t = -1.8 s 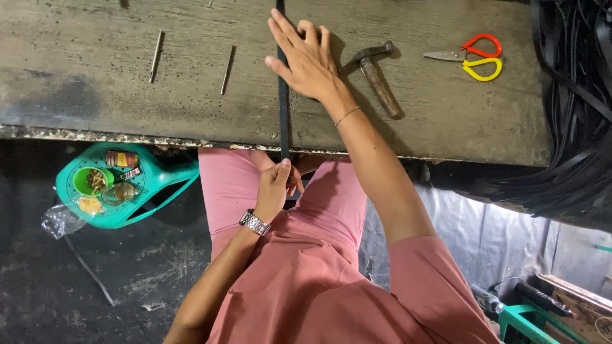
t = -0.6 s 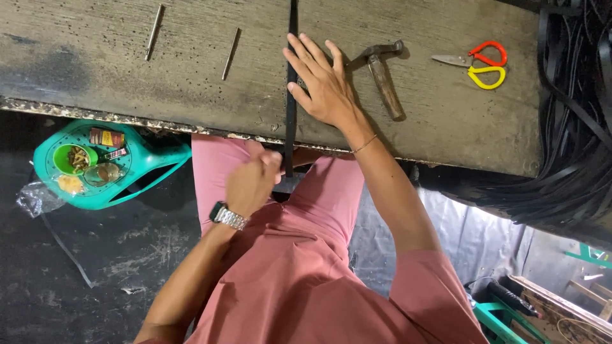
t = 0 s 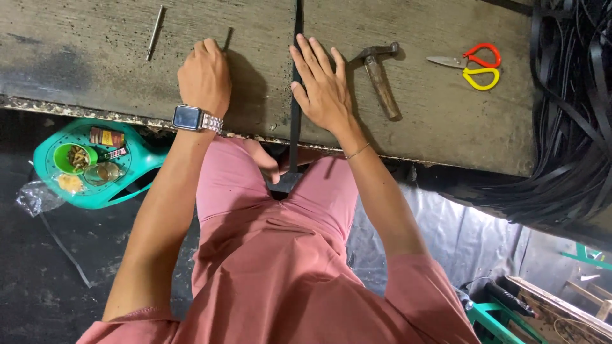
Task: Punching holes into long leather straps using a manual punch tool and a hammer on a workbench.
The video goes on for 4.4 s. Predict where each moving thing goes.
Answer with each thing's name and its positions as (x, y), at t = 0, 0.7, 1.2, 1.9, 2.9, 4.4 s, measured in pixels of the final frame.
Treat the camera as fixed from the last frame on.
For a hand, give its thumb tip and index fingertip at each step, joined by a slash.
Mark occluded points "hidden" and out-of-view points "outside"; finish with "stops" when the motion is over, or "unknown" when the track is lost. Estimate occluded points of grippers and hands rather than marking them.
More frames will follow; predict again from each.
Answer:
hammer with wooden handle: (378, 77) (378, 77) (378, 77) (378, 77) (378, 77) (424, 118)
thin metal hole punch: (225, 50) (258, 68) (278, 77) (279, 82) (288, 89) (294, 95)
left hand: (221, 54)/(215, 57) (256, 69)/(259, 68) (282, 77)/(277, 80) (281, 81)/(279, 80) (278, 91)/(282, 95) (292, 97)/(288, 99)
right hand: (292, 82)/(291, 46) (291, 95)/(288, 56) (295, 82)/(288, 54) (294, 83)/(288, 54) (344, 71)/(357, 53) (384, 138)/(375, 151)

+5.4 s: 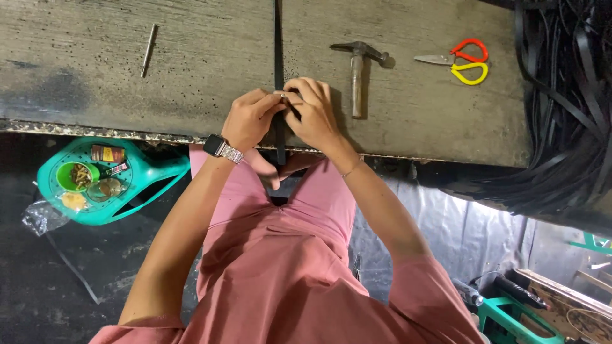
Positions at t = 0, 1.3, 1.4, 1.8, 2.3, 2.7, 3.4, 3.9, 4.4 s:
hammer with wooden handle: (358, 75) (358, 75) (358, 75) (358, 75) (359, 71) (357, 97) (330, 105) (362, 82) (376, 77)
thin metal hole punch: (283, 98) (270, 89) (270, 89) (273, 91) (279, 93) (285, 98) stops
left hand: (280, 102)/(281, 99) (271, 89)/(275, 92) (271, 90)/(275, 93) (271, 91)/(275, 96) (272, 96)/(278, 103) (282, 100)/(282, 102) (280, 97)/(281, 103) (283, 100)/(282, 101) (285, 102)/(285, 96)
right hand: (286, 107)/(283, 98) (281, 124)/(280, 93) (281, 124)/(280, 94) (281, 125)/(280, 94) (351, 90)/(368, 65) (343, 116)/(354, 102) (325, 132)/(333, 127) (351, 97)/(362, 100) (287, 106)/(280, 85)

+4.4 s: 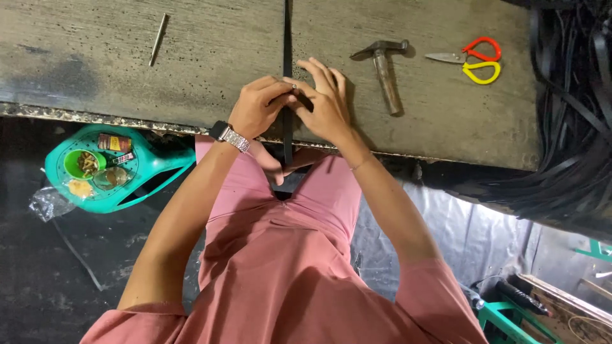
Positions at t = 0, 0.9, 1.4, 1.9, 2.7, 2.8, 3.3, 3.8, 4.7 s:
hammer with wooden handle: (384, 73) (384, 73) (384, 73) (384, 73) (355, 94) (325, 92) (342, 91) (361, 82) (379, 73)
thin metal hole punch: (293, 91) (276, 76) (280, 77) (282, 78) (292, 88) (293, 87) (298, 81) (290, 85) (283, 78)
left hand: (292, 95)/(292, 89) (281, 76)/(281, 83) (282, 76)/(284, 84) (281, 79)/(284, 85) (291, 89)/(290, 91) (291, 89)/(290, 91) (291, 88)/(286, 94) (291, 87)/(288, 92) (282, 79)/(285, 85)
right hand: (294, 99)/(288, 78) (288, 112)/(289, 86) (287, 112)/(290, 81) (287, 112)/(290, 80) (341, 108)/(351, 106) (323, 109)/(333, 111) (334, 112)/(343, 120) (357, 97)/(369, 101) (292, 101)/(298, 93)

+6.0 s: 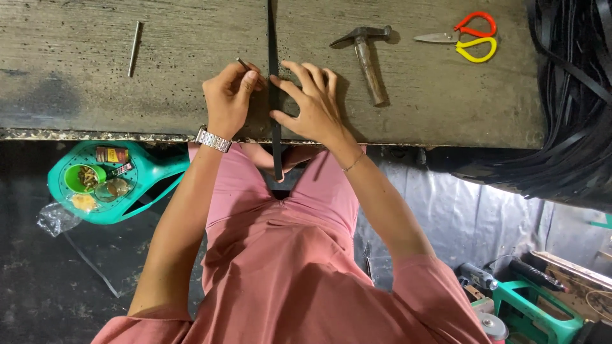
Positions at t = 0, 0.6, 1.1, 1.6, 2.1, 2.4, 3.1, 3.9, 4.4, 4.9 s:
hammer with wooden handle: (366, 61) (366, 61) (366, 61) (367, 57) (316, 93) (306, 100) (361, 54) (365, 62) stops
thin metal hole punch: (251, 70) (262, 76) (265, 76) (275, 84) (279, 85) (282, 84) (278, 84) (265, 72) (254, 74) (261, 77)
left hand: (256, 70)/(257, 76) (266, 76)/(267, 81) (263, 77)/(268, 82) (272, 87)/(275, 86) (276, 87)/(276, 83) (276, 87)/(278, 86) (277, 89)/(278, 85) (263, 70)/(265, 79) (253, 69)/(256, 72) (261, 77)/(263, 76)
right hand: (272, 112)/(275, 82) (272, 113)/(280, 85) (273, 114)/(277, 83) (361, 70)/(376, 61) (320, 116)/(335, 122) (306, 119)/(322, 121) (352, 75)/(368, 73) (272, 102)/(277, 87) (276, 115)/(278, 101) (275, 115)/(277, 89)

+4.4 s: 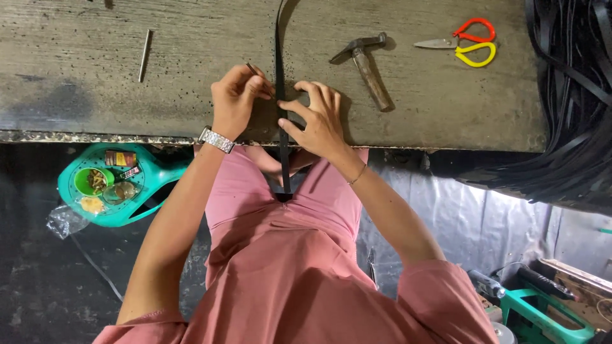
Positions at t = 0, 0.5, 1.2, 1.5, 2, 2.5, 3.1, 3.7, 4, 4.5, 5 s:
hammer with wooden handle: (366, 69) (366, 69) (366, 69) (366, 69) (350, 78) (336, 98) (370, 60) (360, 67) stops
thin metal hole punch: (260, 79) (267, 83) (269, 85) (277, 92) (284, 93) (287, 92) (285, 95) (274, 84) (234, 60) (259, 81) (272, 89)
left hand: (259, 75)/(262, 78) (266, 83)/(268, 82) (269, 85)/(269, 87) (276, 95)/(276, 96) (281, 96)/(281, 95) (282, 97)/(284, 96) (284, 99)/(285, 96) (274, 83)/(274, 93) (233, 59)/(245, 73) (264, 79)/(268, 85) (272, 89)/(274, 96)
right hand: (281, 119)/(282, 105) (280, 119)/(281, 94) (280, 120)/(282, 94) (289, 109)/(300, 74) (339, 94)/(357, 82) (329, 125)/(342, 126) (362, 76)/(378, 66) (274, 111)/(278, 93) (277, 119)/(277, 100) (283, 116)/(282, 92) (282, 123)/(281, 90)

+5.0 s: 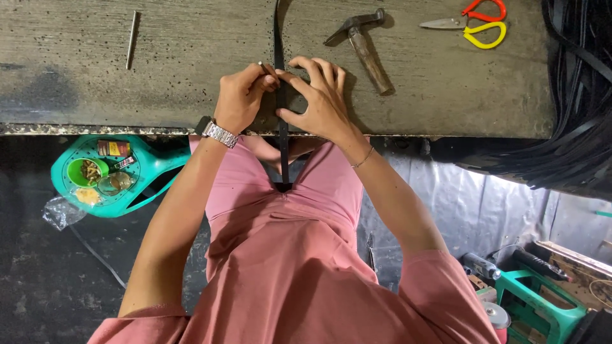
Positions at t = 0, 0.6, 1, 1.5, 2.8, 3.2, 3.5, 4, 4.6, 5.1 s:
hammer with wooden handle: (364, 49) (364, 49) (363, 48) (337, 80) (368, 63) (373, 47) (373, 47) (373, 47) (373, 47) (373, 41)
thin metal hole punch: (269, 74) (272, 76) (278, 82) (281, 83) (285, 81) (285, 84) (272, 73) (258, 66) (268, 67) (282, 74)
left hand: (269, 74)/(271, 81) (270, 80)/(272, 85) (278, 83)/(278, 88) (283, 86)/(278, 90) (284, 88)/(280, 89) (283, 89)/(283, 83) (268, 58)/(268, 74) (260, 63)/(263, 73) (266, 68)/(270, 74) (277, 77)/(281, 82)
right hand: (280, 111)/(279, 75) (281, 111)/(281, 76) (358, 60)/(373, 54) (323, 99)/(340, 103) (360, 85)/(375, 81) (291, 96)/(287, 70) (275, 97)/(279, 84) (276, 109)/(274, 72) (278, 103)/(274, 68) (365, 53)/(386, 39)

